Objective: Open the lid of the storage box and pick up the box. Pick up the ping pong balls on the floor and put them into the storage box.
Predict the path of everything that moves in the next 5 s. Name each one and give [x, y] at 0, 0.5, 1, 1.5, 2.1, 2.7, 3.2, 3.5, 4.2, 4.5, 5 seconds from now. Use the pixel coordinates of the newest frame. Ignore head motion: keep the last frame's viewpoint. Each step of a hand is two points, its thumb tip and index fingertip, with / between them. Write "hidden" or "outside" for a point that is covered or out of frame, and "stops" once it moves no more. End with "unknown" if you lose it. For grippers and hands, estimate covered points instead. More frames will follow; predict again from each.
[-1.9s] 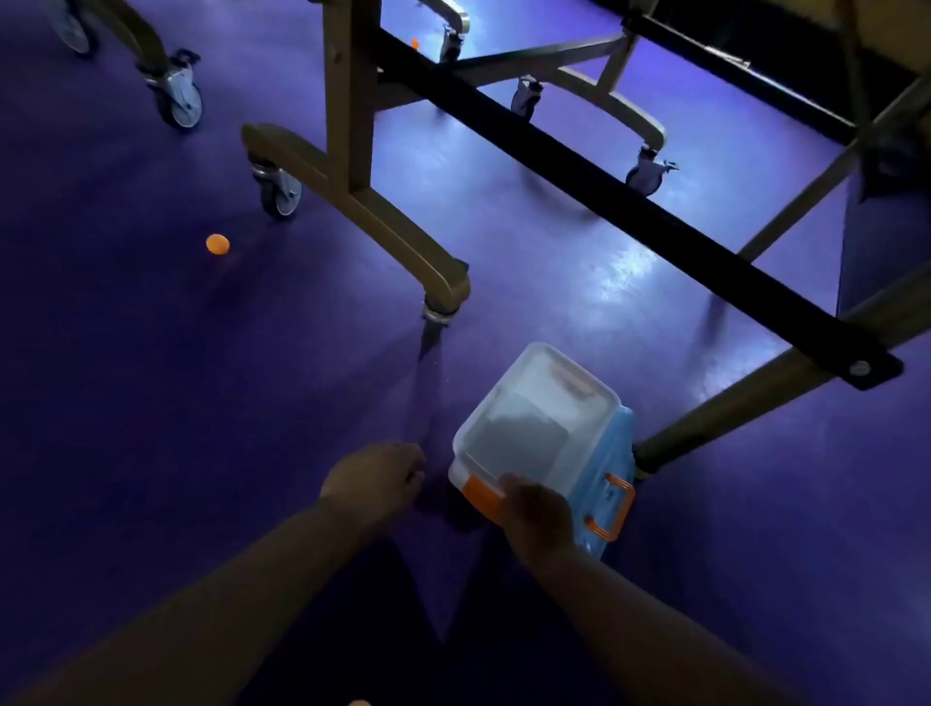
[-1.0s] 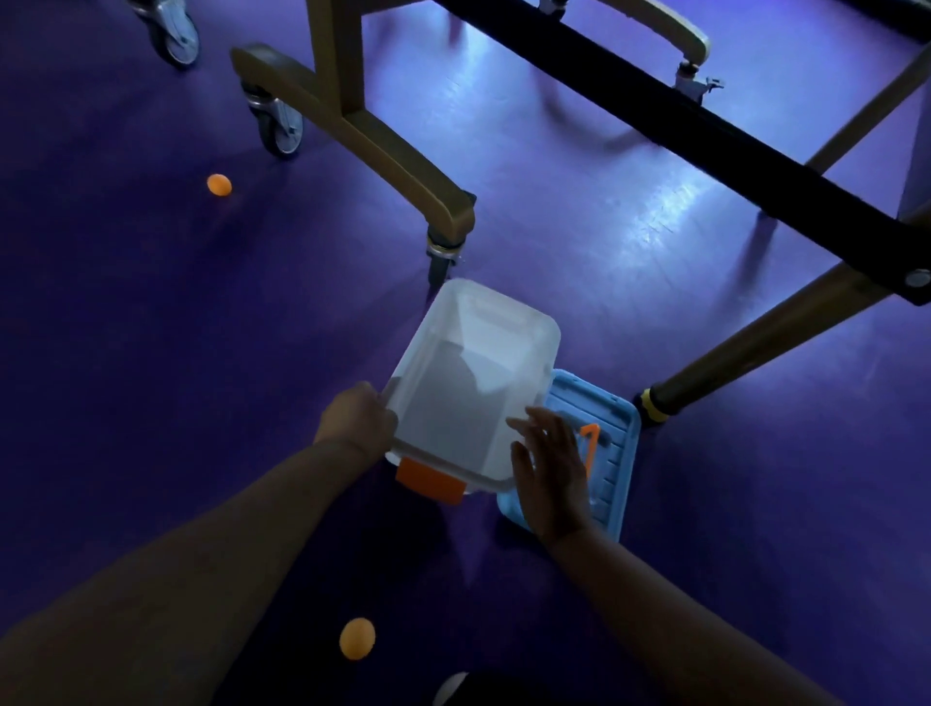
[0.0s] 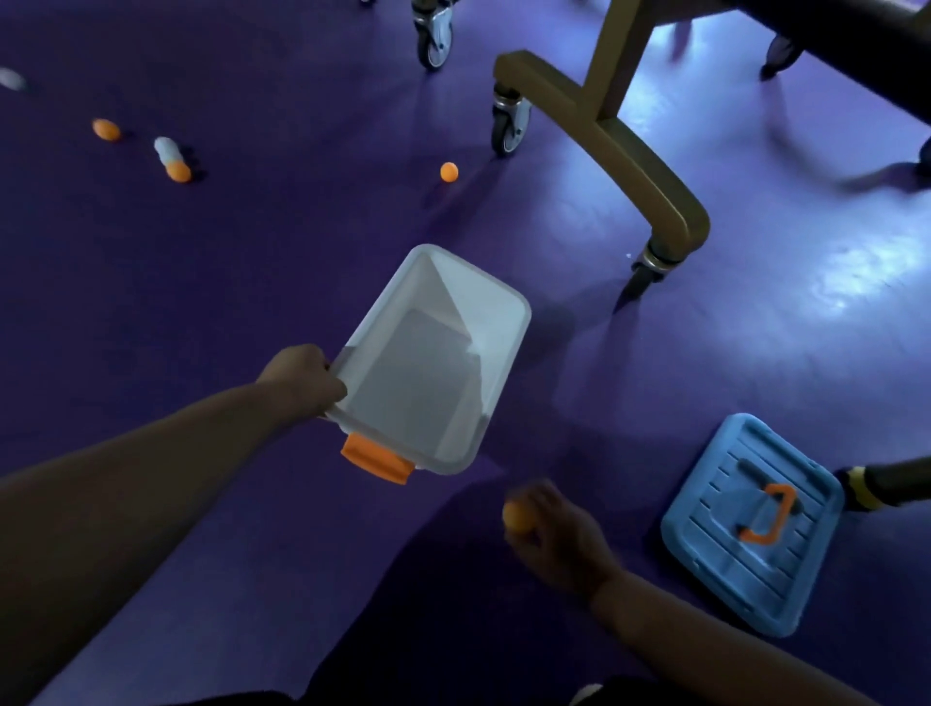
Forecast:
translucent storage box with orange latches: [428, 361] [350, 292] [73, 97] [216, 101] [272, 114] [239, 95] [46, 38] outside outside outside outside
orange ping pong ball: [518, 515] [74, 208] stops
orange ping pong ball: [448, 172] [448, 172] [448, 172] [448, 172] [443, 164] [290, 145] outside stops
orange ping pong ball: [177, 170] [177, 170] [177, 170] [177, 170] [177, 170] [177, 170] [177, 170] [177, 170] [82, 104] outside outside
left hand: [329, 390]/[324, 392] [254, 350]/[251, 349] outside [161, 127]/[161, 155] [233, 138]/[234, 159] [197, 120]/[198, 142] outside outside outside outside outside
right hand: [522, 512]/[529, 489] [375, 294]/[374, 263] [218, 64]/[228, 68] [376, 122]/[381, 136] [433, 184]/[428, 166] [239, 74]/[248, 70] [169, 16]/[164, 14] [161, 104]/[151, 100] [65, 102]/[74, 107] outside/[5, 92] [143, 152]/[132, 137]

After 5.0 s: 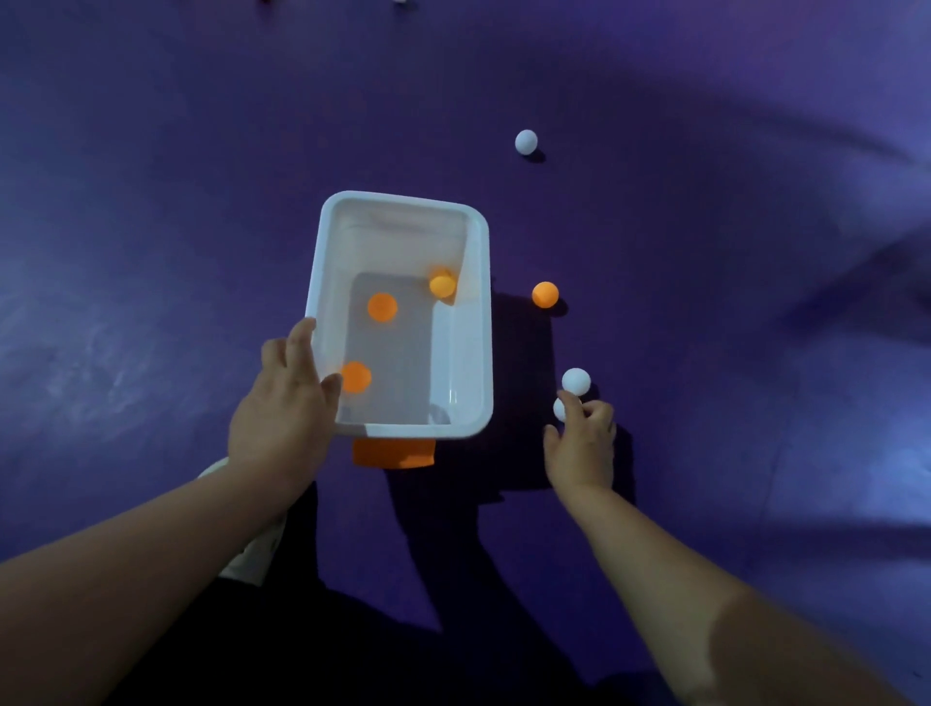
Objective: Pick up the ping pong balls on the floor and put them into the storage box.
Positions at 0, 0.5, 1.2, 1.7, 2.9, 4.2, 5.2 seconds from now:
translucent storage box with orange latches: [400, 317] [399, 317] [397, 320] [402, 322] [445, 201] outside outside
white ping pong ball: [561, 409] hidden hidden [347, 392] hidden hidden hidden
white ping pong ball: [576, 381] [576, 381] [464, 305] [348, 303] hidden hidden hidden
orange ping pong ball: [544, 294] [544, 294] [544, 294] [543, 290] [412, 247] hidden hidden
white ping pong ball: [527, 141] [527, 141] [527, 141] [527, 141] [527, 141] [523, 139] outside
left hand: [335, 372]/[305, 318] [336, 369]/[310, 319] [319, 368]/[308, 371] [315, 381]/[304, 384] [364, 222]/[358, 230] outside outside
right hand: [550, 427]/[559, 393] [589, 412]/[588, 391] [446, 290]/[453, 280] [510, 321]/[514, 284] [557, 233]/[537, 197] [522, 116]/[516, 110] outside

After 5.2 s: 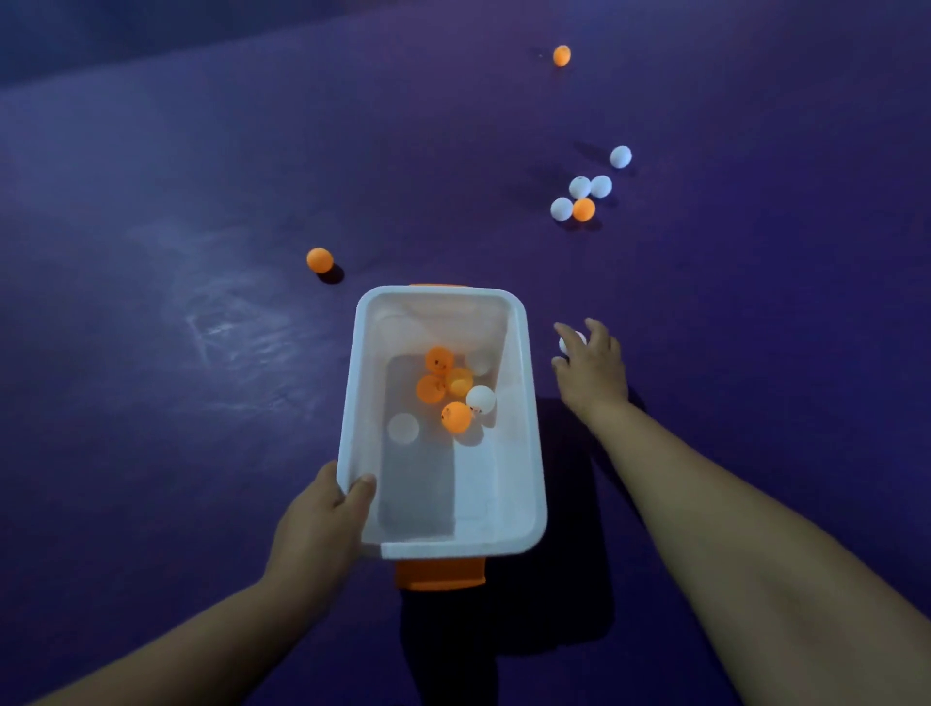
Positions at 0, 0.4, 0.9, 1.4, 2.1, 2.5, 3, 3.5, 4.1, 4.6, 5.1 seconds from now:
translucent storage box with orange latches: [442, 424] [434, 425] [415, 441] [263, 424] [196, 378] [226, 383] [241, 380] stops
white ping pong ball: [572, 344] [563, 375] [440, 436] [36, 396] [36, 396] [36, 396] hidden hidden hidden hidden hidden
orange ping pong ball: [402, 303] [402, 303] [402, 303] [402, 303] [326, 278] [280, 453] stops
white ping pong ball: hidden hidden hidden outside outside outside outside outside outside outside [137, 302]
left hand: [367, 471]/[368, 466] [360, 472]/[358, 470] [330, 500]/[331, 491] [180, 500]/[188, 499] [111, 453]/[121, 457] [159, 456]/[162, 460] [71, 407]/[69, 389] [63, 325]/[84, 323] outside outside [150, 308]/[156, 279]
right hand: [561, 357]/[562, 324] [573, 378]/[564, 361] [455, 429]/[469, 395] [422, 328]/[422, 343] [279, 278]/[290, 260] [283, 349]/[289, 301] [277, 333]/[295, 285] [238, 279]/[240, 272] [43, 263]/[45, 268] [117, 223]/[109, 225] [285, 246]/[276, 236]

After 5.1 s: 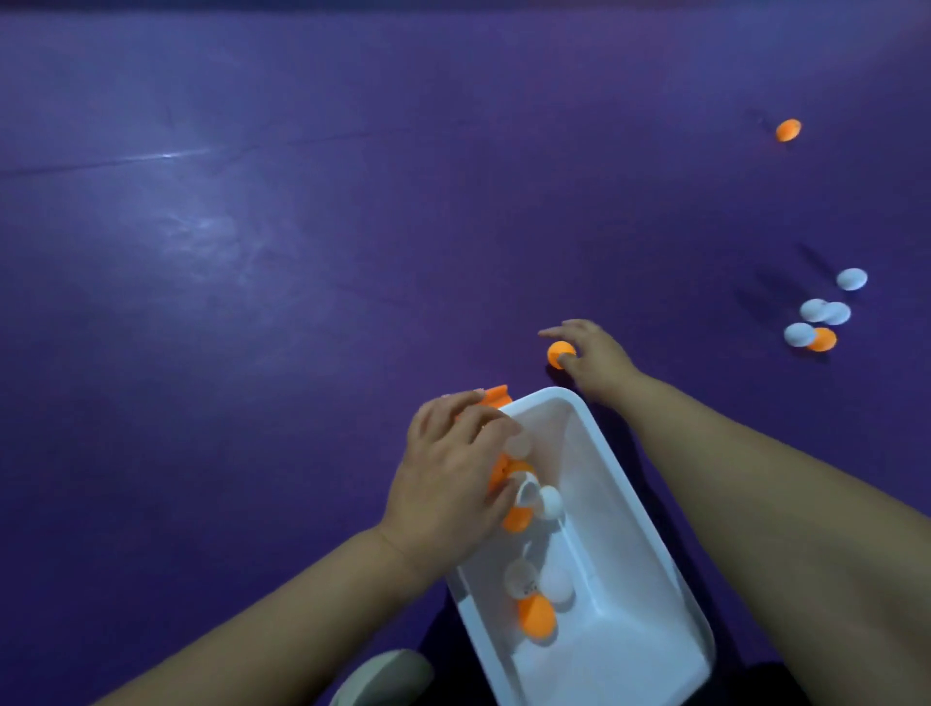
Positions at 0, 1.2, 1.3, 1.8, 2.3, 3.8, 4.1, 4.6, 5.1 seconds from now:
translucent storage box with orange latches: [575, 560] [584, 522] [597, 489] [663, 352] [694, 250] [652, 262] stops
orange ping pong ball: [822, 339] [822, 339] [822, 339] [822, 339] [822, 339] [821, 343] [818, 347] [857, 332] [879, 313]
white ping pong ball: [815, 310] [815, 310] [815, 310] [815, 310] [815, 310] [815, 310] [815, 310] [819, 313] [825, 289]
white ping pong ball: [836, 313] [836, 313] [836, 313] [836, 313] [836, 313] [836, 313] [836, 313] [836, 313] [870, 293]
left hand: [513, 482]/[514, 439] [574, 439]/[578, 439] [616, 500]/[614, 483] [677, 457]/[662, 449] [709, 313]/[709, 310] [803, 327]/[813, 307] [815, 349]/[813, 335] [832, 314]/[839, 286] [861, 283]/[845, 270]
right hand: [561, 354]/[541, 332] [654, 479]/[695, 506] [671, 460]/[711, 489] [761, 439]/[754, 447] [830, 457]/[820, 459] [824, 356]/[830, 332] [824, 350]/[829, 335] [855, 323]/[866, 290] [872, 286]/[873, 288]

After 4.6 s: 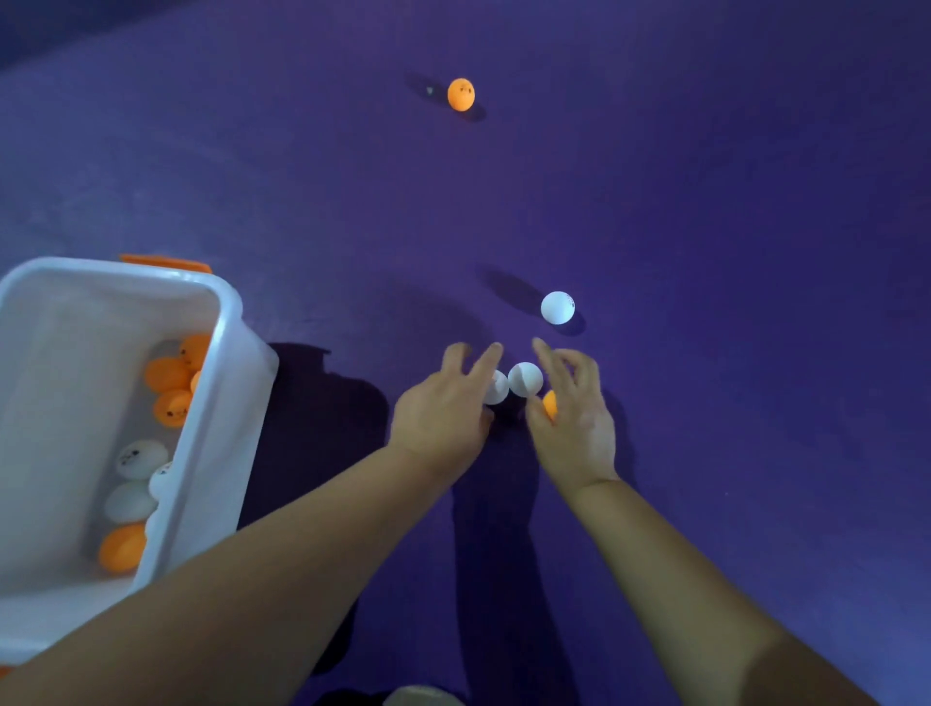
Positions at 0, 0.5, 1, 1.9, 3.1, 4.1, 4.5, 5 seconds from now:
translucent storage box with orange latches: [111, 459] [111, 459] [111, 459] [111, 459] [142, 213] [228, 44] [238, 56] [261, 78]
orange ping pong ball: [551, 405] [503, 416] [33, 423] hidden hidden hidden hidden hidden
white ping pong ball: [495, 387] [424, 390] outside hidden hidden hidden hidden hidden
white ping pong ball: [525, 378] [478, 386] outside hidden hidden hidden hidden hidden
orange ping pong ball: [461, 95] [461, 95] [461, 95] [461, 95] [461, 95] [461, 95] [450, 78] outside
left hand: [482, 404]/[493, 349] [427, 394]/[420, 365] outside [218, 409]/[191, 374] outside outside outside/[61, 15] [115, 42]/[105, 66]
right hand: [536, 398]/[537, 342] [462, 385]/[476, 381] outside [537, 333]/[527, 302] [242, 83]/[246, 133] outside/[349, 19] [418, 86]/[422, 65] [367, 4]/outside

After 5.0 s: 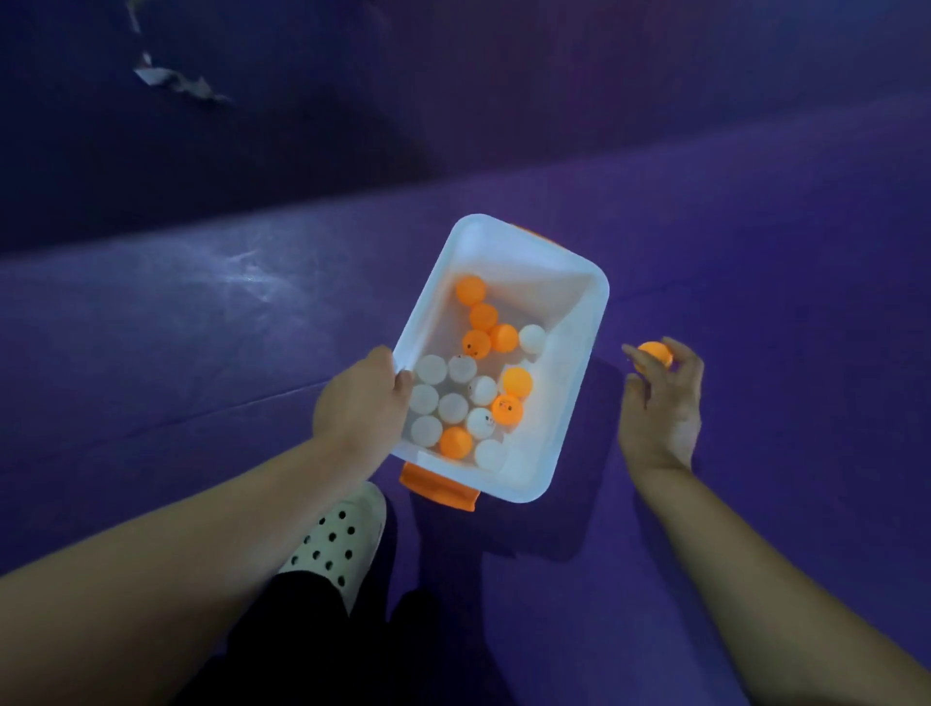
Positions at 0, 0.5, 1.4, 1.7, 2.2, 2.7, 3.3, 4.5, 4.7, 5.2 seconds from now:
translucent storage box with orange latches: [495, 360] [586, 187] hidden hidden hidden hidden hidden hidden hidden outside
orange ping pong ball: [653, 357] [600, 166] hidden hidden hidden hidden hidden hidden hidden hidden
left hand: [398, 362]/[383, 384] [353, 227]/[332, 272] unknown
right hand: [640, 377]/[629, 343] [699, 281]/[785, 84] unknown

